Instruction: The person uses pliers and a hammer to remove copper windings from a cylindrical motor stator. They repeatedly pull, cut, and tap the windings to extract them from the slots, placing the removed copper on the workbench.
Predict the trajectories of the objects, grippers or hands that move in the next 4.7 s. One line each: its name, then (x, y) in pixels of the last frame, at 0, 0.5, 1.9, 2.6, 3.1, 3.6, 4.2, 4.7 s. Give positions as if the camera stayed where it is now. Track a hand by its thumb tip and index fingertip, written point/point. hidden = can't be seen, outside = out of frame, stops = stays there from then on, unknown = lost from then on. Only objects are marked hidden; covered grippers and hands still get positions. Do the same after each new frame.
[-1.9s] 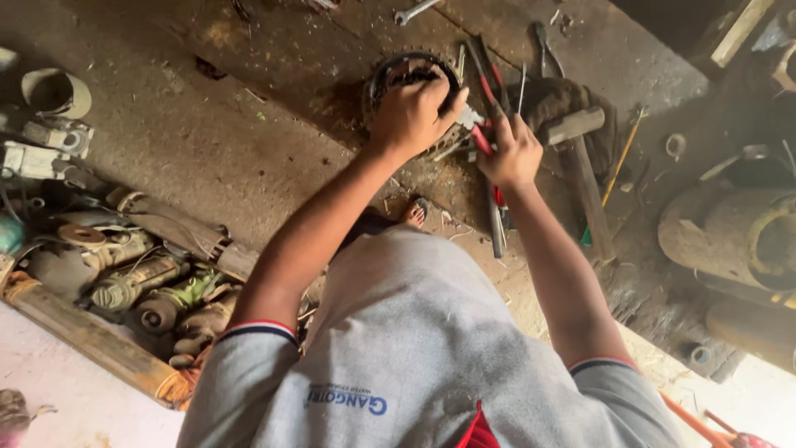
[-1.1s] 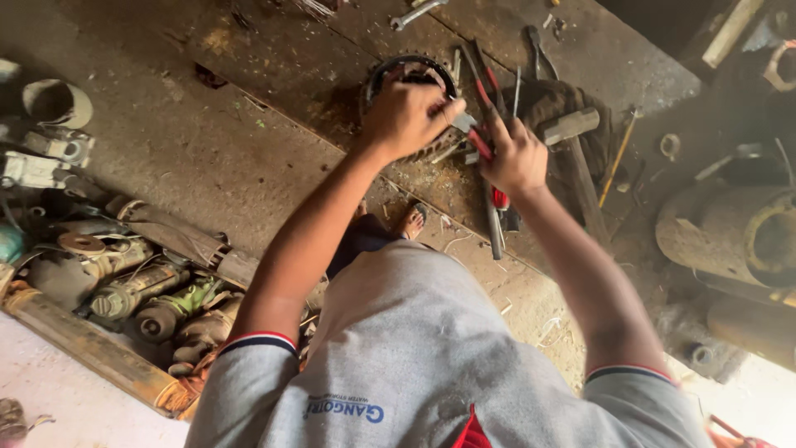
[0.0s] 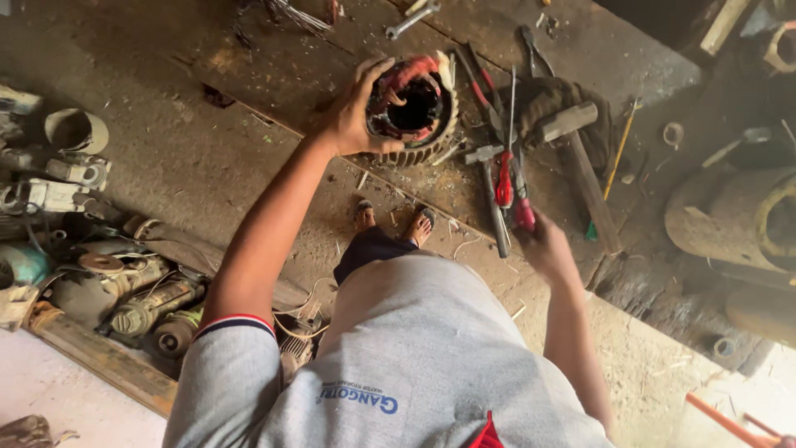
finned cylindrical motor stator: (409, 109) (417, 127) (444, 110) (460, 90) (457, 112) (461, 113) (471, 109) (467, 116)
red-handled combination pliers: (522, 205) (534, 222) (470, 171) (482, 187) (474, 184) (475, 186) (470, 176) (478, 175)
copper winding coil with white insulation: (414, 75) (414, 75) (483, 90) (512, 61) (499, 86) (503, 91) (515, 89) (516, 91)
left hand: (403, 154)/(389, 63) (432, 154)/(381, 104) (502, 85)/(508, 46) (515, 70)/(525, 36) (509, 65)/(508, 33) (515, 70)/(515, 29) (520, 70)/(524, 31) (521, 65)/(525, 32)
right hand: (516, 228)/(520, 211) (526, 244)/(541, 220) (473, 189)/(489, 192) (470, 197)/(466, 188) (469, 204)/(480, 190) (476, 217)/(484, 209) (465, 189)/(483, 188) (485, 203)/(513, 169)

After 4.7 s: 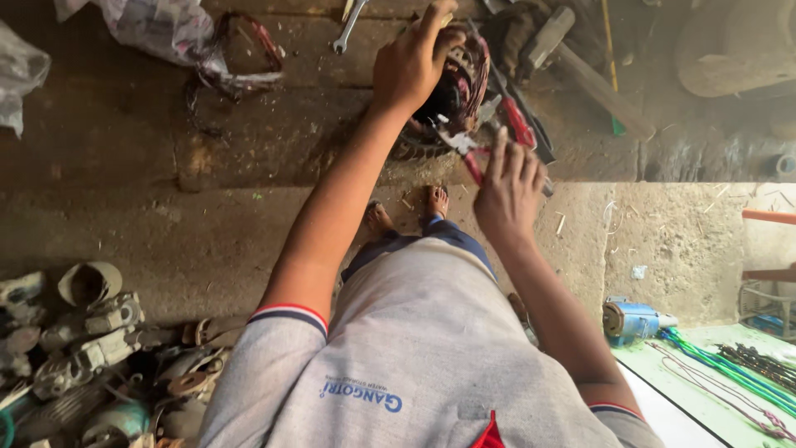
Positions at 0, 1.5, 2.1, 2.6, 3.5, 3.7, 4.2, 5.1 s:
finned cylindrical motor stator: (432, 107) (421, 90) (415, 133) stops
red-handled combination pliers: (470, 153) (455, 157) (517, 122) (538, 212) (548, 146) (546, 141) (557, 154) (557, 154)
red-handled screwdriver: (509, 100) (509, 100) (509, 100) (509, 100) (509, 100) (509, 100) (494, 118) (560, 132)
copper winding coil with white insulation: (466, 62) (447, 45) (547, 26) (290, 65) (315, 116) (322, 115) (318, 123) (458, 44)
left hand: (459, 31)/outside (444, 121)/(444, 105) (532, 66)/(542, 42) (308, 128)/(306, 118) (315, 163)/(307, 145) (322, 162)/(309, 147) (317, 163)/(312, 154) (471, 82)/(454, 62)
right hand: (490, 175)/(501, 132) (458, 168)/(477, 147) (517, 143)/(560, 77) (533, 236)/(539, 213) (545, 166)/(556, 136) (545, 155)/(549, 132) (500, 155)/(509, 129) (580, 160)/(568, 146)

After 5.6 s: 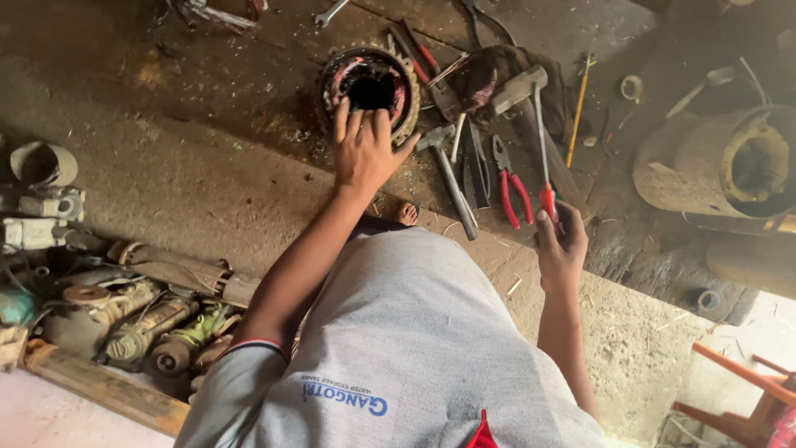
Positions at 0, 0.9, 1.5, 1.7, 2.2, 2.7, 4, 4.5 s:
finned cylindrical motor stator: (369, 96) (349, 119) (343, 108) (341, 108) (341, 117) (352, 108) (343, 98) (337, 88)
red-handled combination pliers: (509, 182) (509, 182) (509, 182) (509, 182) (509, 182) (509, 182) (437, 148) (421, 142)
red-handled screwdriver: (545, 178) (364, 173) (410, 173) (406, 174) (395, 170) (530, 160) (506, 130) (506, 130)
copper winding coil with white insulation: hidden (363, 127) (363, 127) (363, 127) (363, 127) (363, 127) (369, 105) (364, 101)
left hand: (418, 135)/(382, 110) (357, 39)/(349, 47) (356, 36)/(353, 60) (350, 36)/(346, 57) (324, 30)/(335, 46) (377, 134)/(350, 61) (376, 112)/(368, 107) (373, 107)/(365, 102)
right hand: (541, 213)/(546, 204) (445, 173)/(453, 168) (432, 207)/(429, 198) (445, 220)/(450, 212) (425, 197)/(435, 179) (512, 193)/(528, 182) (461, 164)/(441, 161) (445, 162)/(421, 161)

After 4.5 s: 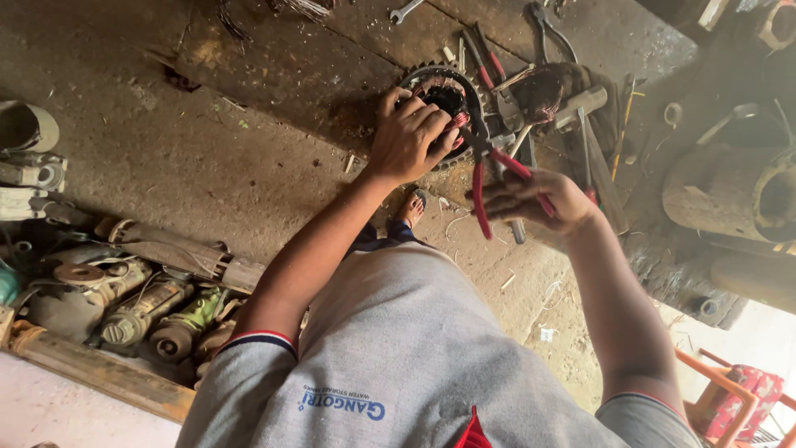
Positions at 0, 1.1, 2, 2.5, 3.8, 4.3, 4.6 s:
finned cylindrical motor stator: (438, 115) (438, 109) (447, 115) (464, 118) (457, 121) (455, 112) (452, 116)
red-handled combination pliers: (493, 168) (479, 181) (489, 162) (510, 187) (503, 192) (488, 163) (487, 166)
copper winding coil with white insulation: (455, 127) (464, 126) (463, 118) (501, 114) (486, 118) (487, 103) (483, 105)
left hand: (456, 131)/(444, 123) (465, 143)/(444, 129) (433, 112)/(433, 140) (524, 95)/(480, 107) (483, 111)/(476, 89) (490, 107)/(470, 90) (490, 99)/(465, 86)
right hand: (521, 192)/(489, 185) (466, 211)/(471, 177) (484, 197)/(489, 181) (497, 208)/(493, 197) (499, 213)/(501, 192) (494, 177)/(522, 173) (508, 190)/(521, 169)

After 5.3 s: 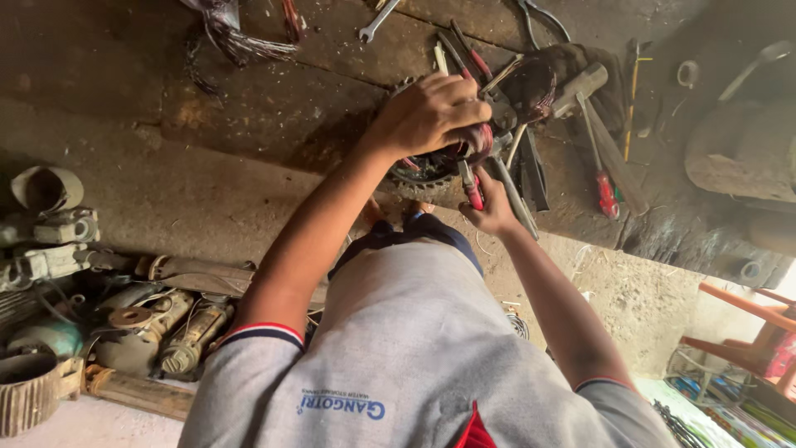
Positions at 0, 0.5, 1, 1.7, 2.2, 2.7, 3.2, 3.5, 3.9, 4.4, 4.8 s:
finned cylindrical motor stator: (425, 139) (428, 143) (420, 155) (448, 157) (456, 176) (452, 166) (472, 187) (472, 187) (472, 187) (421, 179) (407, 183)
red-handled combination pliers: (471, 187) (472, 183) (470, 181) (468, 174) (474, 179) (491, 179) (515, 192) (554, 222) (554, 223) (554, 186) (554, 186)
red-handled screwdriver: (598, 165) (598, 165) (598, 165) (598, 165) (598, 165) (598, 165) (598, 165) (598, 165) (598, 165) (580, 169) (580, 172)
copper winding coil with white insulation: (474, 131) (460, 122) (455, 108) (446, 101) (456, 121) (442, 97) (511, 78) (585, 62) (513, 83) stops
left hand: (485, 139)/(480, 115) (474, 116)/(456, 92) (463, 105)/(445, 83) (460, 101)/(436, 83) (490, 120)/(468, 106) (457, 77)/(438, 71) (529, 91)/(491, 82) (582, 31)/(559, 28) (517, 73)/(504, 33) (462, 174)/(415, 150) (449, 185)/(414, 167)
right hand: (465, 207)/(463, 172) (491, 191)/(506, 161) (475, 195)/(476, 158) (474, 188)/(490, 171) (474, 189)/(481, 166) (500, 184)/(504, 154) (510, 207)/(514, 179) (543, 234)/(547, 214) (547, 237)/(556, 220) (568, 194)/(589, 184) (582, 191)/(594, 187)

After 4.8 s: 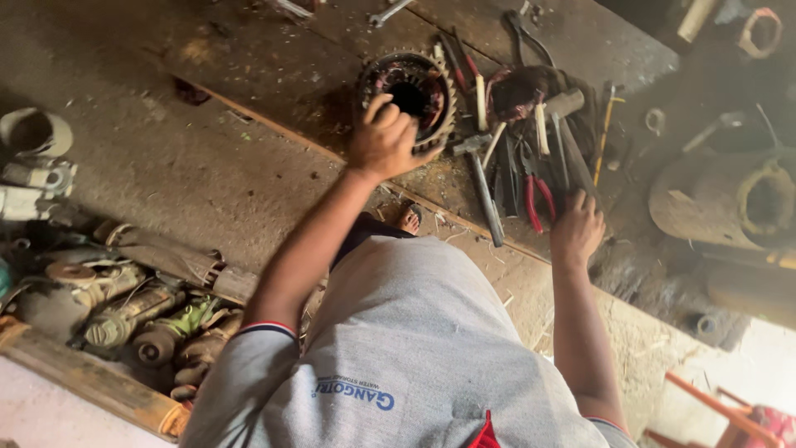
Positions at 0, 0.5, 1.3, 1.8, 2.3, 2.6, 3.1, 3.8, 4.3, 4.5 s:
finned cylindrical motor stator: (404, 101) (403, 100) (389, 93) (391, 92) (393, 84) (395, 81) (413, 76) (406, 133) (398, 116) (386, 110)
red-handled combination pliers: (535, 189) (535, 189) (535, 189) (535, 189) (535, 189) (535, 189) (535, 189) (553, 193) (464, 128) (455, 131)
red-handled screwdriver: (567, 184) (514, 185) (474, 135) (523, 121) (466, 173) (443, 165) (569, 202) (563, 198) (557, 195) (557, 195)
left hand: (442, 151)/(411, 129) (428, 66)/(424, 45) (426, 45)/(417, 51) (423, 44)/(415, 48) (423, 45)/(411, 50) (420, 40)/(405, 48) (433, 135)/(399, 48) (419, 131)/(423, 74) (414, 115)/(400, 103) (432, 110)/(406, 106)
right hand: (566, 201)/(578, 199) (530, 225)/(531, 195) (509, 159)/(496, 138) (540, 139)/(528, 124) (476, 205)/(475, 180) (443, 178)/(448, 161) (554, 221)/(559, 213) (547, 204)/(545, 203) (476, 144)/(474, 127) (468, 152)/(477, 120)

